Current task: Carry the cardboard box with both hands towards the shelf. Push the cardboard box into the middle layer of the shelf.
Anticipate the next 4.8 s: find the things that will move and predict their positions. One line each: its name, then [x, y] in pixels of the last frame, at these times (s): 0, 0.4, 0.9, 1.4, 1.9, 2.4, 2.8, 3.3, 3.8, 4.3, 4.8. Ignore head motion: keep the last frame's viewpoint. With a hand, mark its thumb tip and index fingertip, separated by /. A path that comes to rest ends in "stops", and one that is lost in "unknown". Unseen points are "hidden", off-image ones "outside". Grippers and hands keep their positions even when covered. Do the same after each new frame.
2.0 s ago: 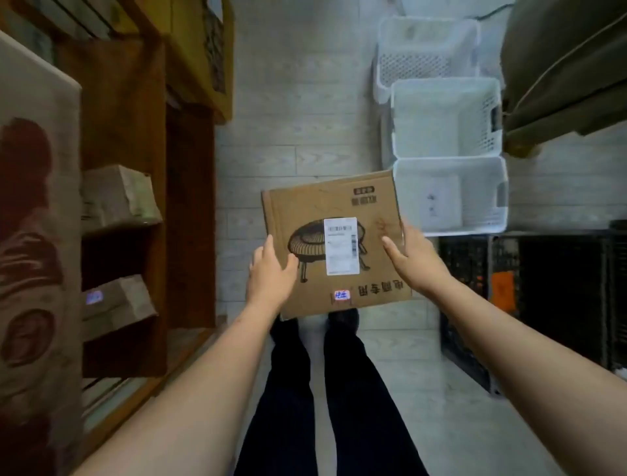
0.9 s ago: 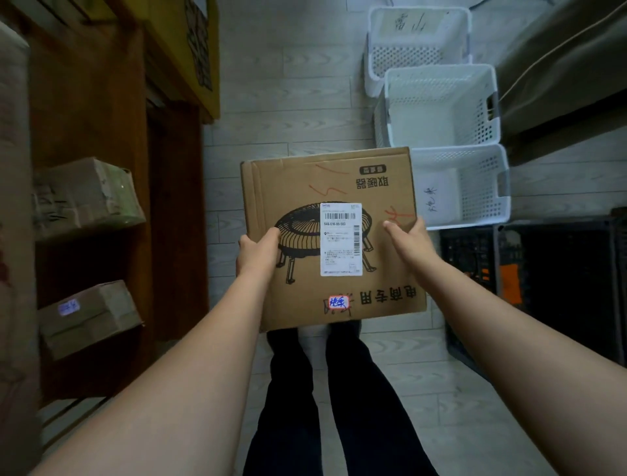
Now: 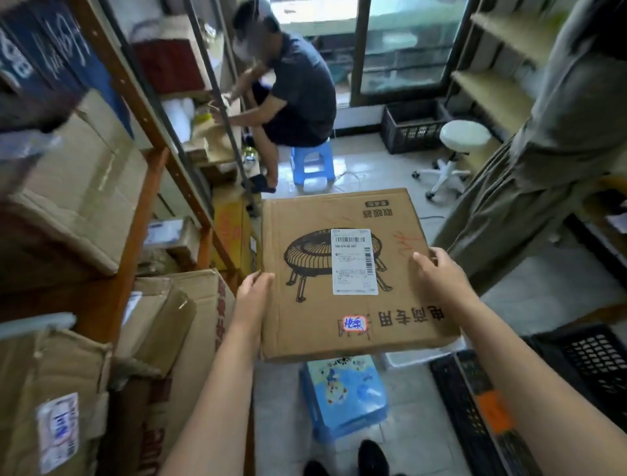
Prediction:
cardboard box with printed heater picture: [351, 272] [337, 238] [331, 203] [326, 126] [352, 44] [397, 20] [433, 2] outside outside outside outside
left hand: [272, 272]/[267, 273] [236, 233]/[241, 233] [234, 194]/[242, 200] [258, 119]/[263, 127] [306, 33]/[311, 51] [362, 7]/[363, 27] outside/[405, 4] outside outside outside outside
right hand: [416, 250]/[423, 249] [424, 224]/[413, 221] [412, 187]/[405, 180] [380, 116]/[378, 117] [392, 34]/[394, 42] [429, 13]/[433, 14] outside/[474, 6] outside outside outside outside

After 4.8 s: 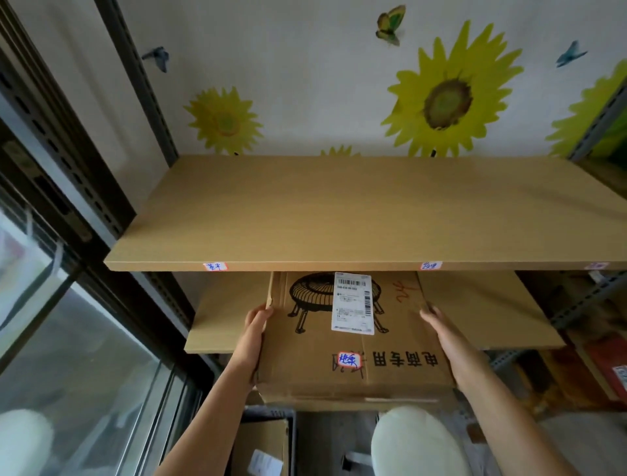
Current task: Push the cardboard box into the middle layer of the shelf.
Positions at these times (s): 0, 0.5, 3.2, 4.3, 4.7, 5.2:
cardboard box with printed heater picture: [353, 320] [349, 338] [354, 397] [363, 373] [365, 347] [386, 305]
left hand: [271, 309]/[272, 308] [273, 322]/[270, 316] [267, 382]/[267, 374] [292, 360]/[284, 349] [297, 373]/[304, 374] [337, 307]/[331, 300]
right hand: [419, 305]/[417, 302] [415, 318]/[410, 315] [436, 359]/[433, 358] [432, 358]/[423, 368] [435, 341]/[423, 356] [457, 307]/[453, 315]

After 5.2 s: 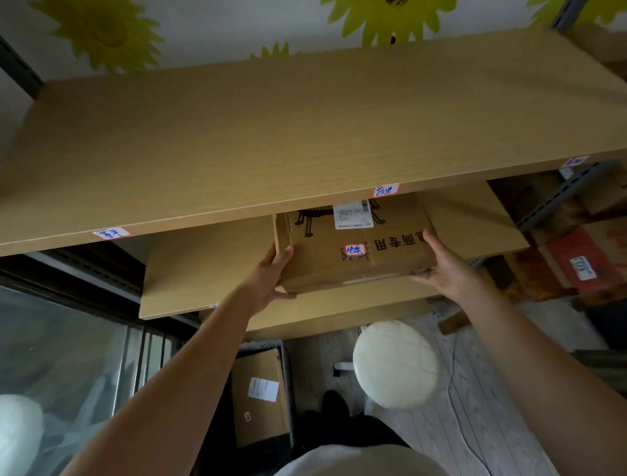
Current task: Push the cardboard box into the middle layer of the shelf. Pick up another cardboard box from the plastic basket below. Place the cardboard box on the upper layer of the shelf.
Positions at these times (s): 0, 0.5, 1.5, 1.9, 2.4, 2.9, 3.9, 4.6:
cardboard box with printed heater picture: [353, 234] [353, 236] [381, 193] stops
plain taped cardboard box with slanted label: [261, 397] [261, 397] [261, 397] [261, 397] [253, 395] [254, 397] [213, 425] [154, 452]
left hand: [291, 250]/[286, 242] [290, 263]/[283, 257] [175, 439]/[185, 440] [203, 448]/[207, 444] [228, 418]/[224, 414] [231, 398]/[238, 402] [166, 437]/[175, 435] outside/[77, 446]
right hand: [421, 230]/[418, 237] [419, 238]/[426, 238] [257, 418]/[261, 404] [252, 428]/[262, 411] [267, 408]/[279, 392] [271, 406]/[283, 393] [250, 450]/[266, 407] outside/[239, 416]

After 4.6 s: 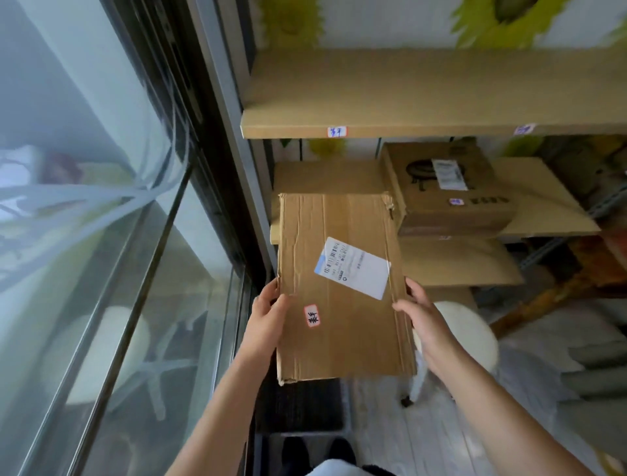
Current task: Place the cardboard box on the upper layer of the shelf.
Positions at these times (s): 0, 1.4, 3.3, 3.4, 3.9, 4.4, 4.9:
plain taped cardboard box with slanted label: [343, 287] [336, 240] [360, 231] [357, 235] [346, 259] [349, 262] [342, 189]
left hand: [295, 291]/[286, 277] [258, 247]/[265, 232] [234, 235]/[256, 204] [238, 235]/[257, 211] [266, 250]/[268, 241] [270, 266]/[274, 248] [259, 210]/[268, 203]
right hand: [392, 305]/[398, 279] [415, 227]/[397, 232] [487, 218]/[444, 191] [465, 217]/[435, 198] [415, 237]/[403, 230] [415, 237]/[407, 232] [462, 171]/[420, 160]

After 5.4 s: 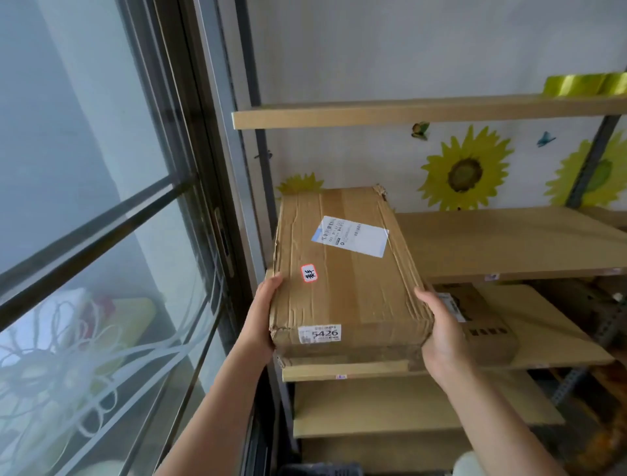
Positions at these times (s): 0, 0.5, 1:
plain taped cardboard box with slanted label: [345, 272] [335, 217] [330, 227]
left hand: [283, 274]/[290, 280] [291, 213]/[295, 212] [292, 221]/[291, 219]
right hand: [412, 289]/[406, 275] [382, 208]/[376, 213] [371, 218]/[370, 227]

